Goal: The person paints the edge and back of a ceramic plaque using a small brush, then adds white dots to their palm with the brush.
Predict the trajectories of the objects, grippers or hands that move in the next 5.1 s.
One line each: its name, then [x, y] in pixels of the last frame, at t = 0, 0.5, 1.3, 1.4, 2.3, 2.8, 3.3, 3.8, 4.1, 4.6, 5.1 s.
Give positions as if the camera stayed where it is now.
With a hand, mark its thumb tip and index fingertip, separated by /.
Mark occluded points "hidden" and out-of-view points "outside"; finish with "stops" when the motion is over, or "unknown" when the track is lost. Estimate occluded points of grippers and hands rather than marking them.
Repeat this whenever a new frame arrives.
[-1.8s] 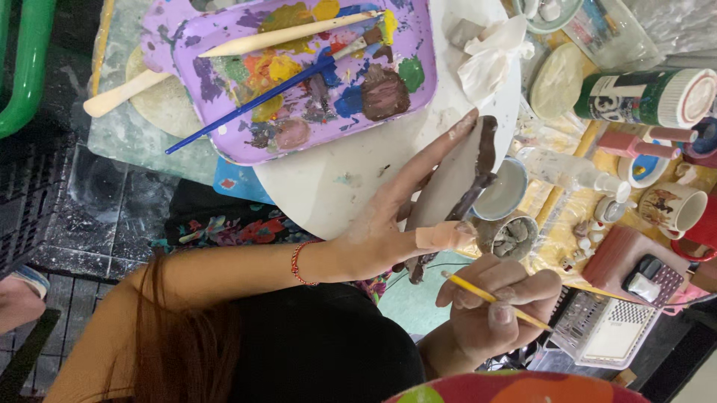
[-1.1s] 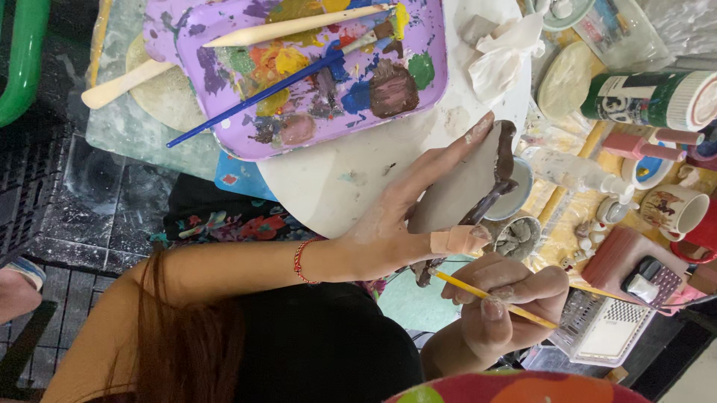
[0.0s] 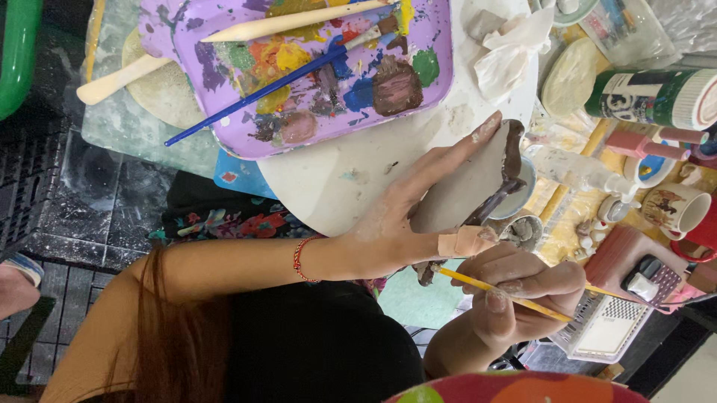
white ceramic plaque with brown edge: [468, 194] [470, 194] [464, 192] [457, 186] [478, 171] [472, 158] [463, 159] [474, 167] stops
thin yellow paintbrush: [503, 294] [507, 290] [521, 304] [517, 298] [509, 270] [549, 252] [526, 229] [556, 248] [535, 244] [519, 247] [501, 310]
left hand: [482, 245]/[484, 135] [483, 248]/[487, 138] [483, 247]/[457, 120] [475, 225]/[454, 117] [464, 190]/[501, 126] [447, 267]/[490, 197] [439, 246]/[479, 191] [447, 235]/[454, 214] [453, 217]/[454, 185] [537, 121]/[561, 91] [541, 235]/[535, 232]
right hand: [500, 287]/[528, 283] [503, 283]/[531, 280] [536, 306]/[534, 297] [529, 302]/[524, 291] [519, 269]/[509, 266] [550, 239]/[550, 253] [522, 216]/[526, 231] [569, 247]/[557, 253] [543, 246]/[539, 245] [523, 247]/[525, 244] [507, 307]/[512, 315]

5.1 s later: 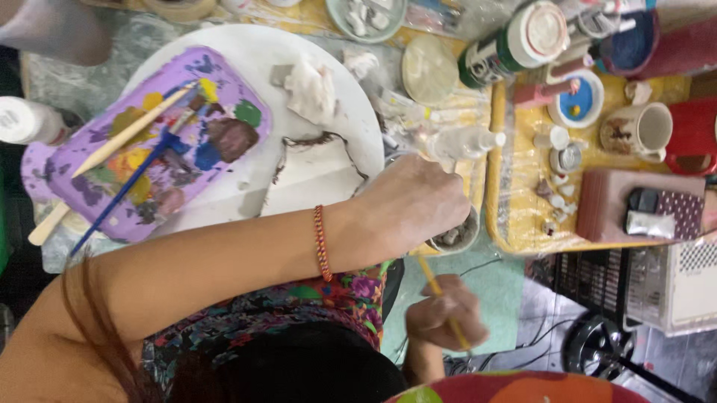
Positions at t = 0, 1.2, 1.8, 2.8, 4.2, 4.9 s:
thin yellow paintbrush: [445, 305] [496, 279] [494, 287] [523, 282] [492, 253] [446, 292]
small lump of grey clay: hidden hidden hidden hidden [470, 234] [411, 252]
left hand: [436, 218]/[430, 217] [442, 224]/[438, 223] [450, 214]/[449, 210] [457, 222]/[481, 202] [451, 225]/[472, 196] [394, 194]/[468, 191]
right hand: [446, 299]/[460, 306] [503, 272]/[501, 277] [500, 282]/[500, 286] [528, 283]/[504, 264] [468, 235]/[477, 230] [407, 261]/[422, 258]

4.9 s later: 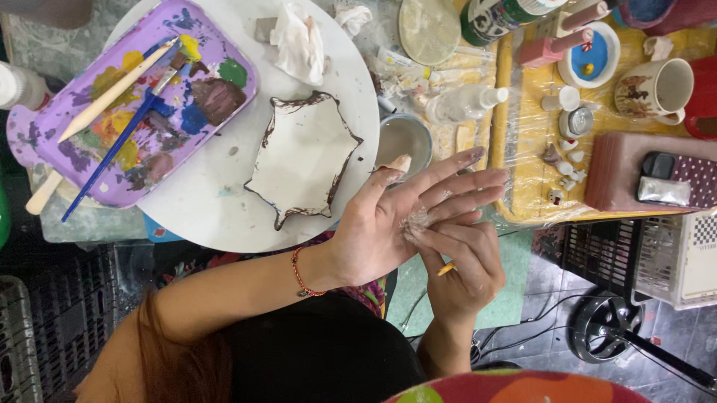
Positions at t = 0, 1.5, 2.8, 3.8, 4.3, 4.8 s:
thin yellow paintbrush: [450, 266] [415, 250] [411, 255] [413, 236] [401, 267] [405, 248]
small lump of grey clay: [414, 224] [339, 207] [319, 215] [323, 213] [333, 209] [334, 214]
left hand: [396, 159]/[477, 158] [276, 142]/[382, 119] [238, 158]/[383, 134] [243, 162]/[371, 135] [264, 150]/[376, 127] [279, 148]/[380, 127]
right hand: [411, 235]/[427, 231] [403, 246]/[428, 242] [394, 240]/[423, 242] [410, 232]/[423, 230] [390, 259]/[419, 254] [407, 248]/[417, 240]

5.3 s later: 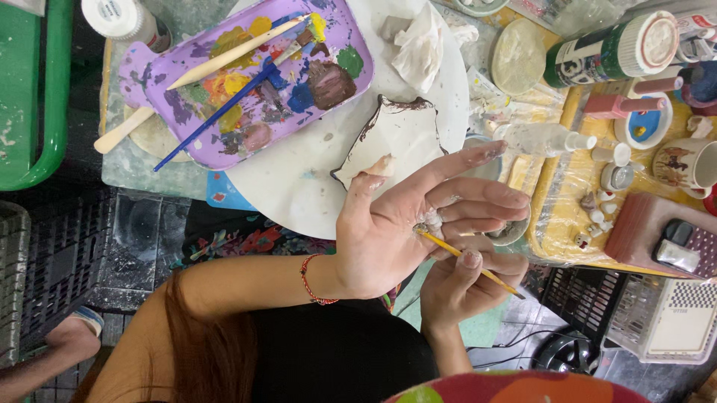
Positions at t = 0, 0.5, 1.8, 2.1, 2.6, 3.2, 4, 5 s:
thin yellow paintbrush: [470, 263] [476, 261] [459, 274] [456, 279] [448, 281] [461, 263] [503, 269] [468, 261]
small lump of grey clay: [428, 222] [423, 221] [419, 224] [414, 225] [412, 218] [415, 214] [413, 206] [420, 216]
left hand: [372, 160]/[483, 161] [359, 161]/[480, 154] [363, 159]/[480, 159] [371, 152]/[473, 148] [365, 152]/[459, 151] [357, 155]/[472, 154] [359, 141]/[453, 133] [360, 151]/[467, 144]
right hand: [474, 257]/[481, 254] [480, 254]/[488, 254] [447, 263]/[471, 264] [445, 270]/[471, 269] [436, 273]/[458, 269] [453, 253]/[471, 252] [503, 257]/[506, 254] [463, 261]/[476, 252]

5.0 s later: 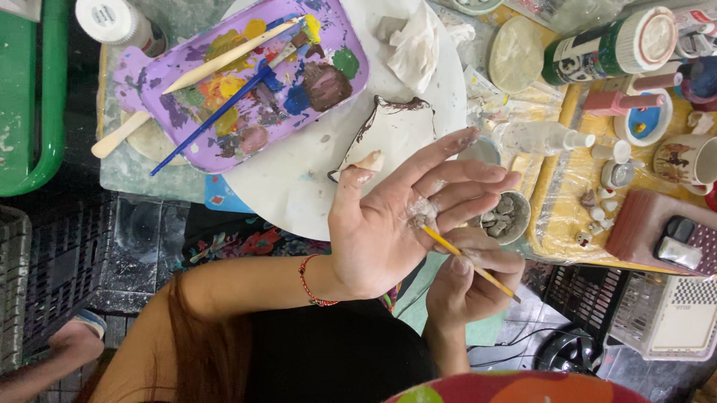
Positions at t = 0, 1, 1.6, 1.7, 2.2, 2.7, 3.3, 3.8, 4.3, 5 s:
thin yellow paintbrush: [469, 262] [469, 276] [465, 272] [470, 267] [477, 227] [511, 204] [621, 132] hidden hidden hidden
small lump of grey clay: [420, 217] [421, 224] [420, 223] [417, 228] [387, 247] hidden hidden hidden hidden hidden
left hand: [360, 154]/[466, 145] [352, 164]/[473, 154] [363, 158]/[470, 142] [359, 164]/[464, 142] [248, 180]/[433, 96] unknown
right hand: [464, 262]/[477, 253] [454, 265]/[478, 265] [457, 263]/[473, 260] [463, 260]/[475, 258] [475, 219]/[488, 217] [497, 191]/[520, 183] unknown

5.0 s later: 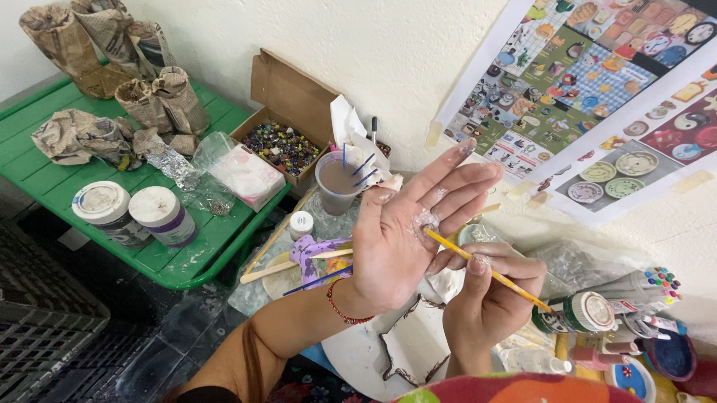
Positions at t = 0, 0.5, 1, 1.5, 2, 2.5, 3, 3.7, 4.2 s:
thin yellow paintbrush: [488, 271] [488, 265] [488, 263] [503, 262] [493, 263] [493, 268] [488, 266] [508, 279] [495, 269]
left hand: [386, 175]/[468, 146] [366, 180]/[460, 147] [348, 179]/[446, 136] [376, 171]/[462, 149] [386, 170]/[463, 147] [385, 171]/[464, 147] [371, 171]/[464, 148] [362, 166]/[458, 143] [370, 168]/[462, 146]
right hand: [478, 256]/[494, 263] [478, 252]/[490, 258] [478, 247]/[492, 255] [498, 253]/[503, 257] [481, 254]/[489, 255] [487, 265]/[491, 261] [472, 256]/[488, 256] [491, 273]/[505, 269] [481, 261]/[495, 262]

